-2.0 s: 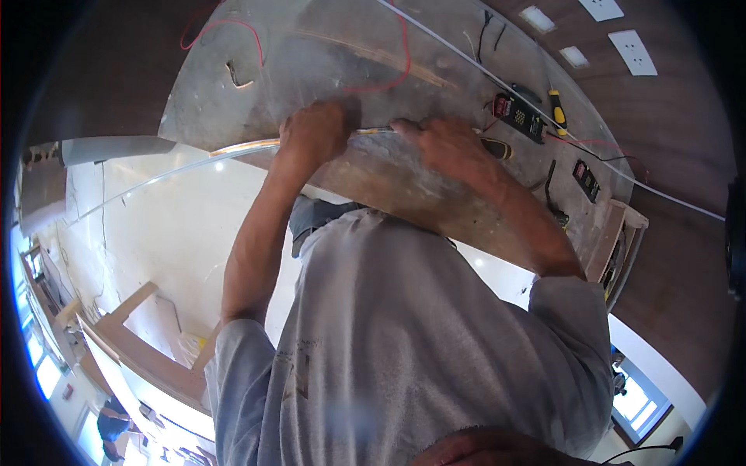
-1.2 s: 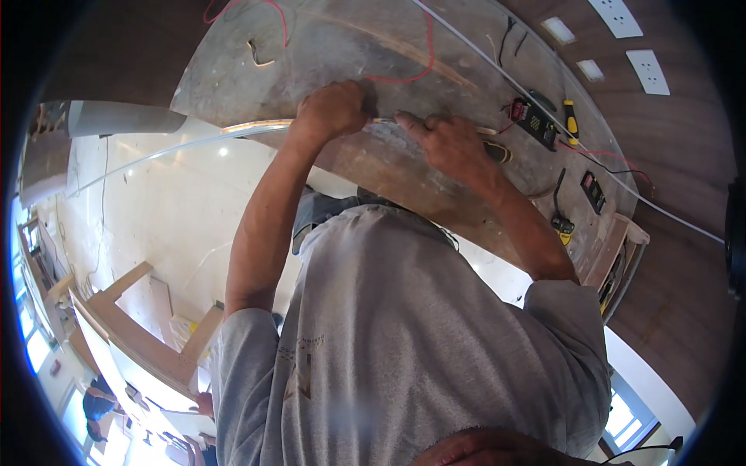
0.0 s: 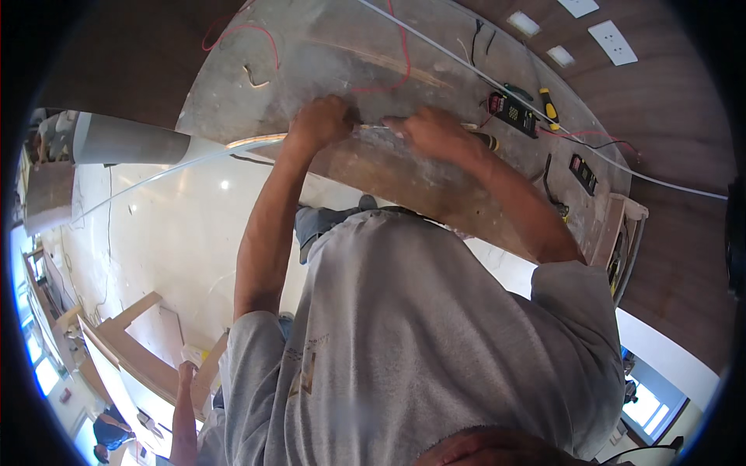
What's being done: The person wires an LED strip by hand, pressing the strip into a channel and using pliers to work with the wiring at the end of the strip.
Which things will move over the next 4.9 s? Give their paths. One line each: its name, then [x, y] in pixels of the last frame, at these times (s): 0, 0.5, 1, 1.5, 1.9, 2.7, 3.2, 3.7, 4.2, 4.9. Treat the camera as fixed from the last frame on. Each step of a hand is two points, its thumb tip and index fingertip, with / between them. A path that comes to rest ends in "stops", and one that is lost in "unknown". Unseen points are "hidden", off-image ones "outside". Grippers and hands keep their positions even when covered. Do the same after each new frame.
yellow LED strip: [368, 127] [369, 125] [340, 136] [335, 137] [354, 132] stops
long aluminium channel: [235, 149] [236, 149] [218, 156] [218, 160] [226, 153] stops
screwdriver with dark handle and orange collar: [481, 140] [482, 140] [472, 140] [471, 139] [467, 136] [468, 132] [472, 129] [470, 125] stops
left hand: [349, 123]/[342, 114] [345, 123]/[336, 110] [315, 134]/[310, 131] [313, 137]/[304, 134] [340, 140]/[351, 120] [340, 140]/[347, 124] [337, 146]/[348, 125] [339, 142]/[345, 128] [339, 141]/[347, 124] [339, 139]/[347, 121]
right hand: [407, 131]/[390, 122] [403, 128]/[387, 115] [395, 134]/[386, 121] [392, 136]/[383, 121] [391, 135]/[384, 121] [382, 132]/[385, 122] [391, 134]/[385, 127] [397, 129]/[377, 118] stops

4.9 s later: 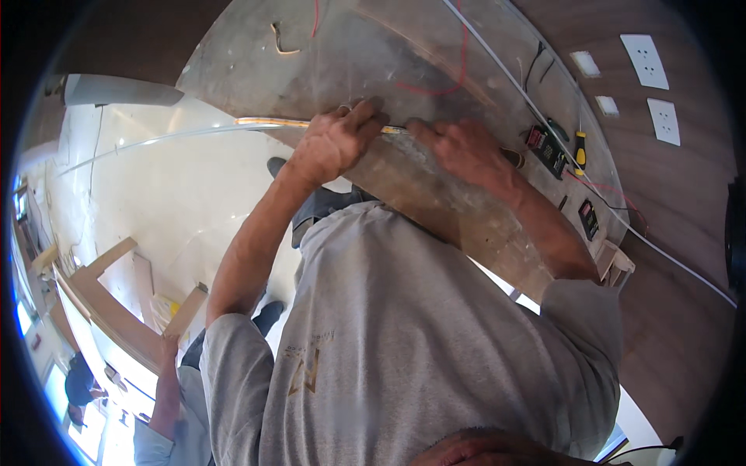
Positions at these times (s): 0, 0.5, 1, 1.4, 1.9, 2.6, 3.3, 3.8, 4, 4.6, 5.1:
yellow LED strip: [389, 130] [390, 130] [385, 132] [383, 132] [385, 126] [380, 130] [377, 128] [372, 129] [372, 130] [367, 127] [364, 128]
screwdriver with dark handle and orange collar: [509, 156] [516, 127] [487, 90] stops
left hand: [367, 133]/[381, 116] [368, 133]/[380, 119] [364, 136]/[380, 121] [364, 135]/[379, 121] [369, 129]/[381, 114] [367, 135]/[380, 123] [362, 130]/[379, 115] [357, 128]/[371, 121] [358, 130]/[369, 124] [353, 134]/[371, 115] [351, 129]/[365, 117]
right hand: [436, 138]/[418, 121] [444, 105]/[429, 85] [402, 126]/[404, 121] [402, 129]/[398, 119] [390, 132]/[395, 120] [393, 138]/[397, 127] [389, 137]/[394, 126] [382, 139]/[384, 125] [380, 142]/[383, 126] [380, 141]/[383, 125] [378, 136]/[376, 122]

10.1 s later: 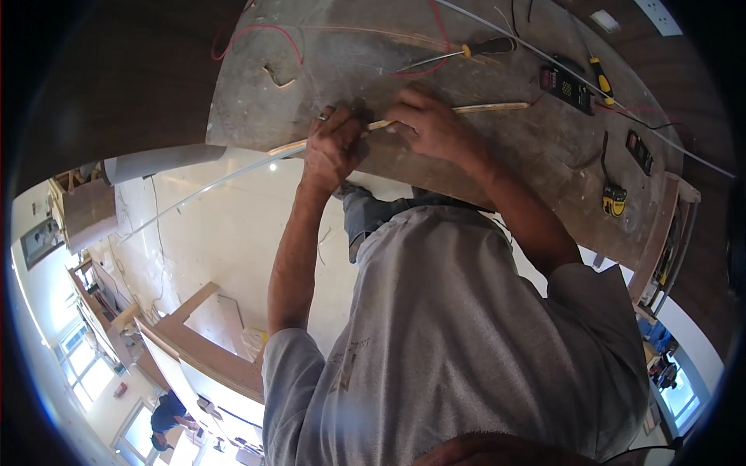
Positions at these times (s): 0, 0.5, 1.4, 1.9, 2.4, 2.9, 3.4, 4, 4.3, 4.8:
yellow LED strip: [375, 126] [376, 125] [382, 126] [387, 125] [389, 124] [389, 125] [399, 122] [403, 120] stops
screwdriver with dark handle and orange collar: [474, 49] [474, 49] [474, 49] [474, 49] [489, 56] [508, 107] [506, 111] [507, 115] stops
left hand: [361, 138]/[366, 124] [359, 138]/[368, 126] [367, 134]/[374, 123] [369, 136]/[378, 124] [367, 137]/[376, 123] [368, 134]/[377, 122] [367, 140]/[387, 117] [386, 127]/[395, 114] [388, 128]/[394, 117] [386, 131]/[396, 120]
right hand: [395, 127]/[391, 115] [402, 126]/[399, 120] [402, 128]/[399, 120] [410, 122]/[404, 115] [454, 69]/[440, 58] [445, 110]/[421, 98] [450, 124]/[428, 109] [448, 126]/[427, 109] stops

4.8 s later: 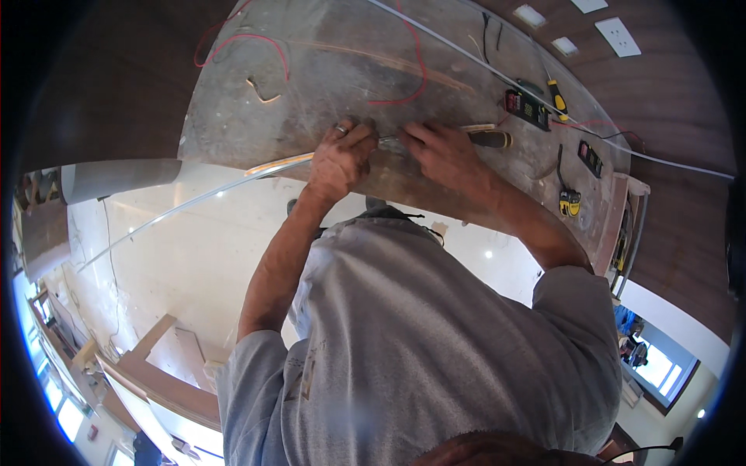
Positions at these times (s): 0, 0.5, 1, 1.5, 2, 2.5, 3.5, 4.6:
yellow LED strip: [384, 141] [377, 141] [369, 142] [371, 141] [370, 144] [362, 139] [370, 146] [361, 140]
screwdriver with dark handle and orange collar: [480, 137] [479, 130] [473, 143] [470, 144] [469, 137] [467, 122] [482, 146] [475, 122]
left hand: [364, 151]/[375, 140] [366, 144]/[373, 135] [365, 146]/[368, 134] [363, 146]/[365, 137] [363, 145]/[365, 139] [351, 148]/[356, 138] [356, 149]/[357, 142] [346, 148]/[352, 143]
right hand: [420, 149]/[407, 133] [423, 143]/[406, 130] [415, 148]/[395, 131] [409, 149]/[391, 130] [404, 147]/[396, 135] [407, 140]/[395, 131] [419, 147]/[404, 132] [414, 140]/[406, 131]

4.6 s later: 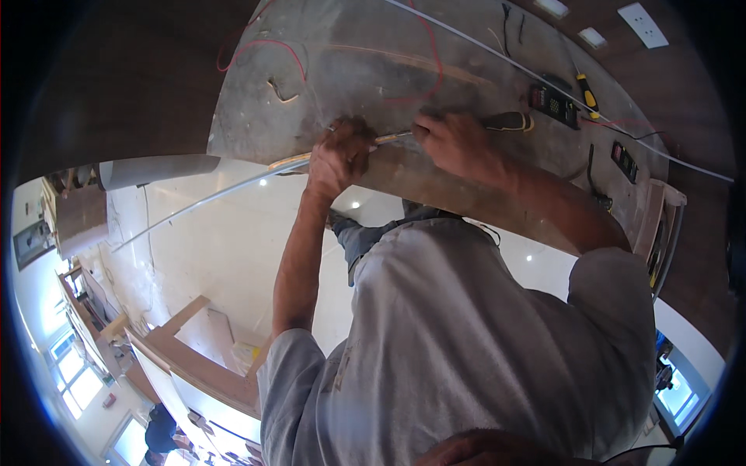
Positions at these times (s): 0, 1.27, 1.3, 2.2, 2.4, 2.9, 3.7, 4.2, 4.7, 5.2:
yellow LED strip: [381, 141] [381, 143] [381, 143] [369, 142] [366, 145] [382, 140] [379, 115] [364, 130] [273, 166] [349, 139]
long aluminium channel: [263, 176] [262, 179] [262, 179] [262, 181] [263, 181] [258, 182] [261, 188] [247, 188] [241, 195] [276, 176]
screwdriver with dark handle and orange collar: [492, 122] [479, 136] [480, 136] [458, 88] stops
left hand: [367, 148]/[372, 143] [372, 149]/[372, 142] [373, 149]/[373, 141] [358, 148]/[362, 136] [354, 151]/[358, 141] [368, 155]/[372, 135] [366, 124]/[363, 111] [336, 149]/[335, 137] [156, 222]/[152, 234] [251, 197]/[244, 176]
right hand: [434, 141]/[426, 132] [423, 149]/[414, 135] [422, 147]/[413, 134] [383, 146]/[371, 136] [381, 146]/[373, 137] [383, 138]/[385, 130] [385, 117]/[386, 107] [404, 114]/[405, 111] [407, 123]/[407, 115] [405, 129]/[405, 119]

